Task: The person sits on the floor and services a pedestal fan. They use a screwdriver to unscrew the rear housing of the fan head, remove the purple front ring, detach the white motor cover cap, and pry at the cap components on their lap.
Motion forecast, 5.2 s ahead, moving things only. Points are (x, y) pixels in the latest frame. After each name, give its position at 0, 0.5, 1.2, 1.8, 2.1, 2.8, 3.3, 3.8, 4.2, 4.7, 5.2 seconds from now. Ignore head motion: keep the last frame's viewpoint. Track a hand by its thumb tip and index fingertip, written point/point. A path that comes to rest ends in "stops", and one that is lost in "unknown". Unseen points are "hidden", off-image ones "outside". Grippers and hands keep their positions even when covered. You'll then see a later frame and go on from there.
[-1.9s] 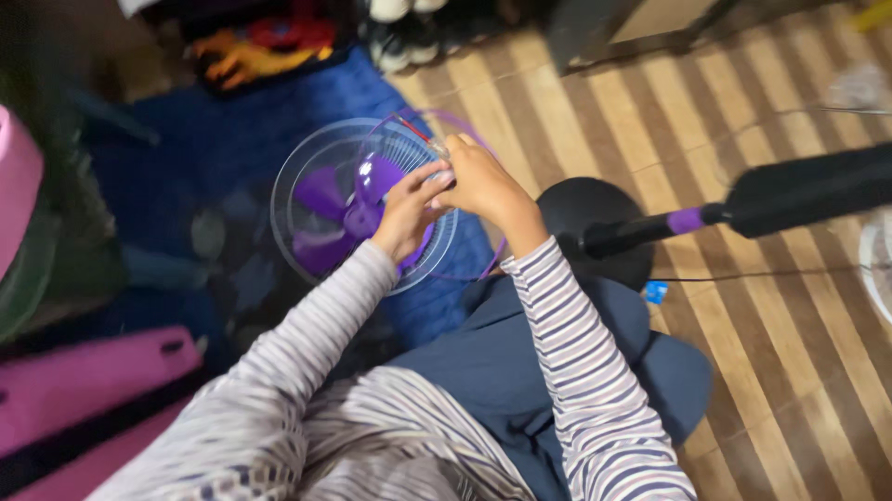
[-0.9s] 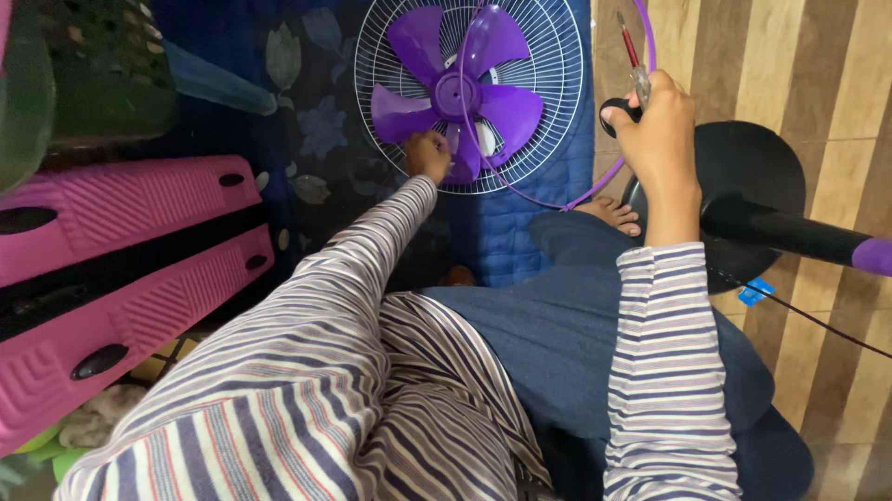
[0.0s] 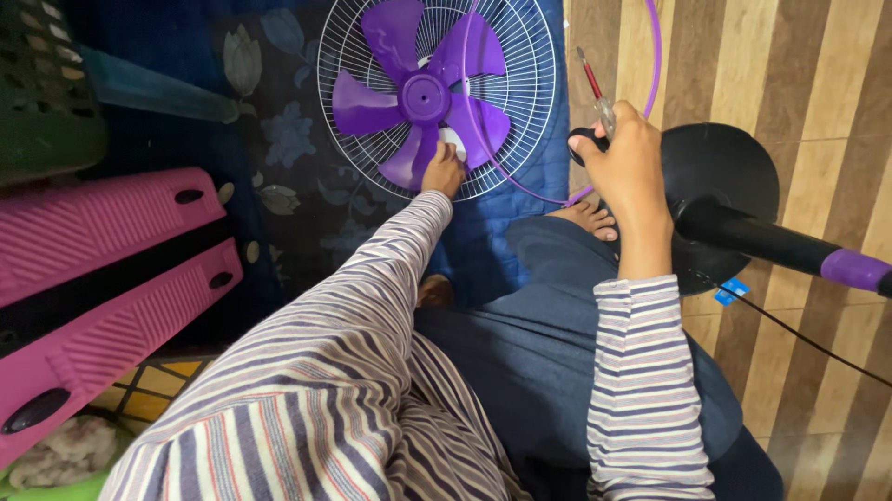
clear-handled screwdriver with red shaft: (598, 97) (585, 131) (546, 138) (518, 146) (573, 128) outside outside outside outside outside outside
round purple fan cap with white YASAKA badge: (450, 143) (442, 146) (430, 162) (453, 201) (438, 186) outside outside outside outside outside outside
small black fan knob: (584, 145) (567, 164) (513, 153) (498, 174) hidden hidden hidden hidden hidden hidden hidden
left hand: (463, 163)/(458, 153) (451, 165)/(447, 147) (444, 184)/(446, 169) (445, 221)/(450, 200) (435, 171)/(451, 154) (650, 446)/(691, 434) (705, 468)/(715, 465) (693, 454)/(703, 451) outside/(727, 477) outside/(726, 480) outside/(721, 485)
right hand: (576, 139)/(605, 134) (553, 156)/(575, 149) (504, 142)/(525, 145) (478, 162)/(499, 158) (524, 123)/(550, 132) outside outside outside outside outside outside

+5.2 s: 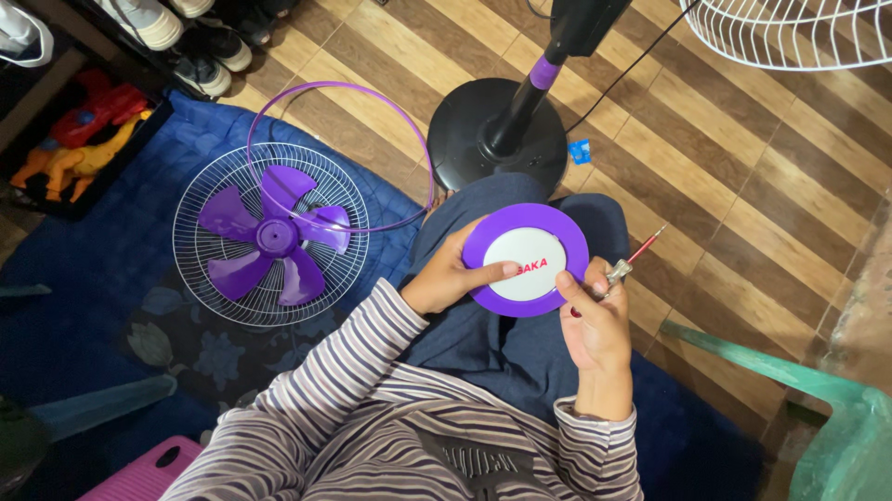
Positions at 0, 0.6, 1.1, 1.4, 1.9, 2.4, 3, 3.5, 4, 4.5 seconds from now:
clear-handled screwdriver with red shaft: (624, 266) (612, 268) (606, 269) (630, 267) (578, 271) (567, 279) (620, 241) stops
round purple fan cap with white YASAKA badge: (525, 260) (515, 291) (511, 296) (526, 285) (493, 316) (485, 317) (518, 256) (528, 241) (530, 222) (534, 222)
left hand: (514, 271)/(519, 222) (525, 282)/(533, 274) (524, 279)/(532, 275) (517, 259)/(531, 262) (514, 295)/(514, 297) (508, 309)/(505, 309) (495, 257)/(510, 233) (513, 232)/(517, 214) (517, 250)/(505, 194) (528, 252)/(505, 194)
right hand: (562, 279)/(597, 291) (551, 281)/(588, 299) (543, 287)/(586, 302) (566, 288)/(607, 298) (529, 322)/(564, 304) (520, 322)/(558, 318) (559, 261)/(594, 272) (560, 247)/(593, 262) (541, 254)/(583, 249) (543, 254)/(587, 249)

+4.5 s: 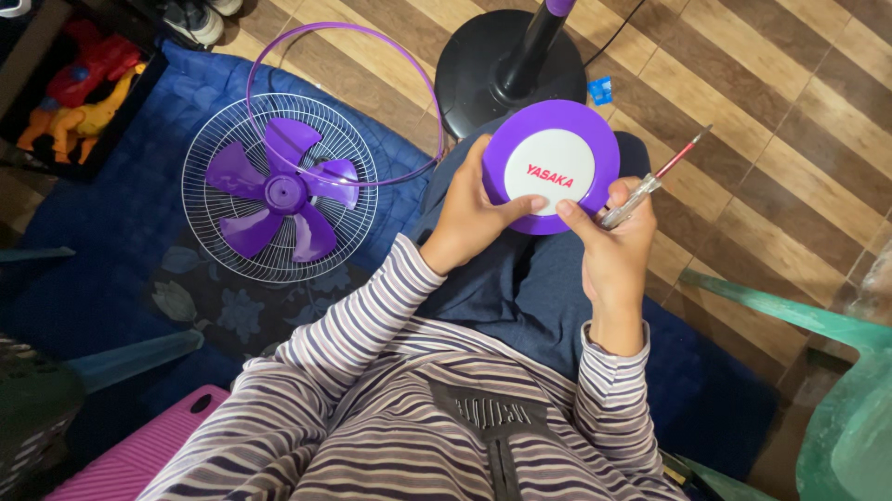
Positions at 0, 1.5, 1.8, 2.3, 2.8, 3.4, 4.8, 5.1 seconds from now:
clear-handled screwdriver with red shaft: (651, 181) (660, 161) (637, 182) (580, 213) (577, 201) (600, 193) (549, 183) (574, 162)
round purple fan cap with white YASAKA badge: (551, 167) (511, 188) (510, 188) (511, 185) (512, 184) (543, 182) (526, 188) (524, 192)
left hand: (543, 202)/(517, 136) (454, 125)/(556, 121) (458, 142)/(554, 124) (461, 145)/(553, 123) (463, 137)/(550, 120) (510, 147)/(538, 114) (505, 193)/(494, 146) (503, 191)/(494, 147)
right hand: (560, 203)/(610, 197) (699, 177)/(677, 152) (645, 191)/(672, 167) (553, 191)/(597, 205) (550, 182)/(586, 193) (576, 175)/(615, 188) (521, 180)/(524, 184) (549, 153)/(591, 143)

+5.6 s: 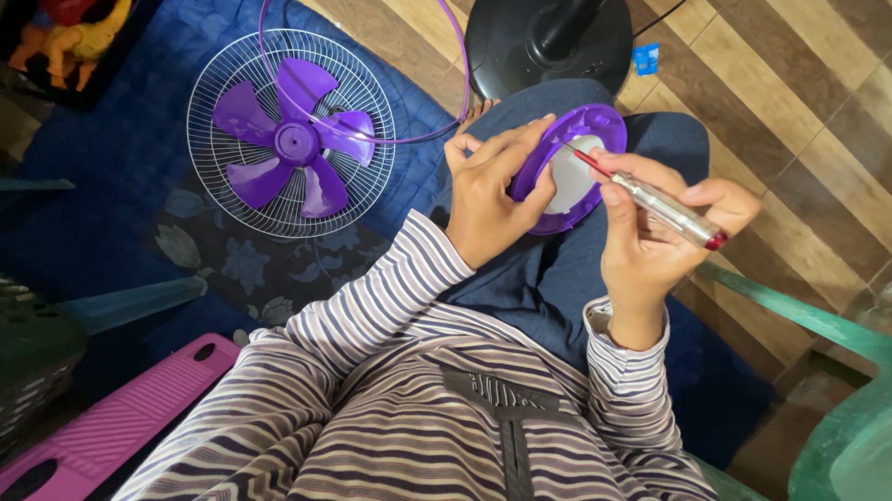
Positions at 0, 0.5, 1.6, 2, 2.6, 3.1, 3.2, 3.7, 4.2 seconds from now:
clear-handled screwdriver with red shaft: (648, 196) (616, 201) (632, 153) (681, 168) (639, 197) (613, 188) (617, 178) (640, 152) (647, 155)
left hand: (550, 173)/(550, 125) (551, 172)/(554, 122) (541, 147)/(538, 144) (540, 157)/(530, 124) (554, 167)/(561, 122) (552, 160)/(554, 119) (551, 157)/(552, 119) (550, 158)/(548, 119) (558, 152)/(550, 135)
right hand: (612, 182)/(679, 199) (581, 180)/(643, 195) (615, 149)/(654, 128) (673, 164)/(696, 145) (588, 164)/(642, 179) (577, 162)/(598, 165) (570, 163)/(595, 161) (580, 144)/(638, 131) (594, 151)/(648, 131)

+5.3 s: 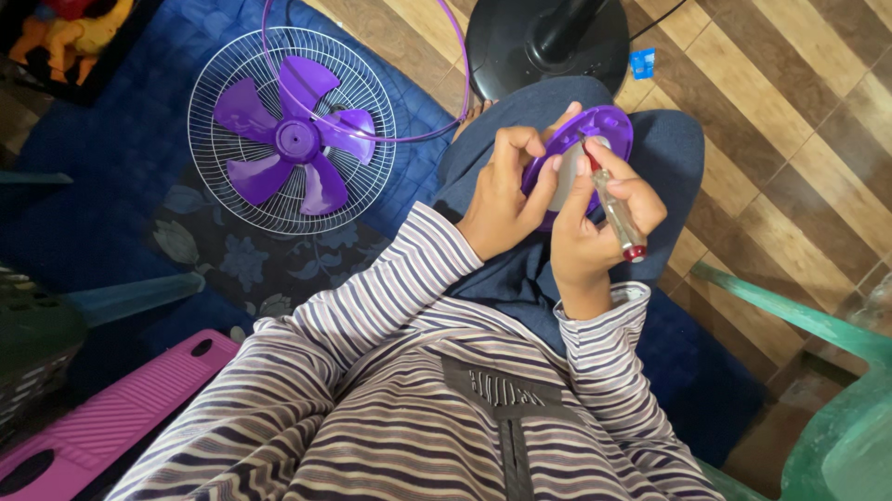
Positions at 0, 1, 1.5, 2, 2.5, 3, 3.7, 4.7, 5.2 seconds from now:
clear-handled screwdriver with red shaft: (612, 206) (616, 199) (573, 196) (615, 175) (634, 161) (640, 170) (617, 184) (611, 181) (646, 176)
left hand: (552, 161)/(534, 145) (550, 159)/(530, 143) (548, 156)/(528, 145) (543, 153)/(525, 144) (544, 145)/(539, 110) (545, 139)/(544, 132) (539, 145)/(540, 88) (546, 162)/(551, 95) (553, 161)/(546, 121)
right hand: (584, 162)/(615, 179) (584, 159)/(618, 175) (559, 155)/(577, 158) (578, 145)/(606, 146) (592, 141)/(632, 145) (587, 154)/(633, 151) (578, 144)/(612, 152) (569, 147)/(602, 156) (597, 153)/(647, 156)

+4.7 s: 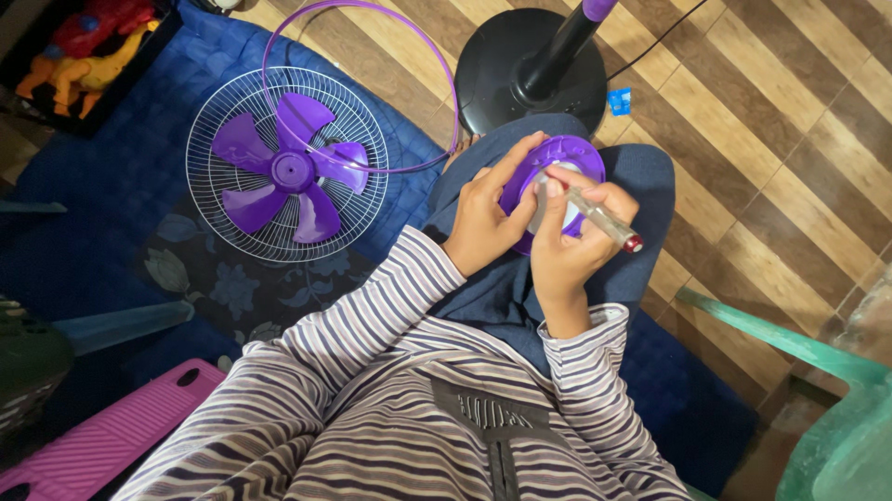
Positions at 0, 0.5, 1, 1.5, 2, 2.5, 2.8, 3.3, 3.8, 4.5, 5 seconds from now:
clear-handled screwdriver with red shaft: (592, 210) (623, 206) (623, 213) (601, 209) (592, 211) (614, 197) (590, 218) (652, 217) (653, 212) (750, 224) (671, 215)
round purple fan cap with white YASAKA badge: (549, 192) (553, 190) (553, 188) (551, 186) (557, 183) (553, 189) (555, 189) (544, 189) (547, 190) (556, 171) (545, 173)
left hand: (534, 193)/(537, 135) (540, 193)/(533, 157) (523, 170)/(527, 172) (518, 164)/(528, 133) (523, 161)/(541, 128) (521, 164)/(541, 131) (519, 164)/(538, 132) (530, 173)/(525, 123) (520, 175)/(532, 151) (535, 214)/(556, 202) (532, 240)/(544, 193)
right hand: (555, 180)/(584, 189) (579, 186)/(624, 188) (571, 192)/(617, 194) (559, 183)/(595, 188) (544, 183)/(579, 188) (576, 167)/(608, 173) (544, 190)/(579, 194) (615, 187)/(652, 195) (609, 185)/(653, 188) (745, 211)/(761, 194) (638, 199)/(704, 193)

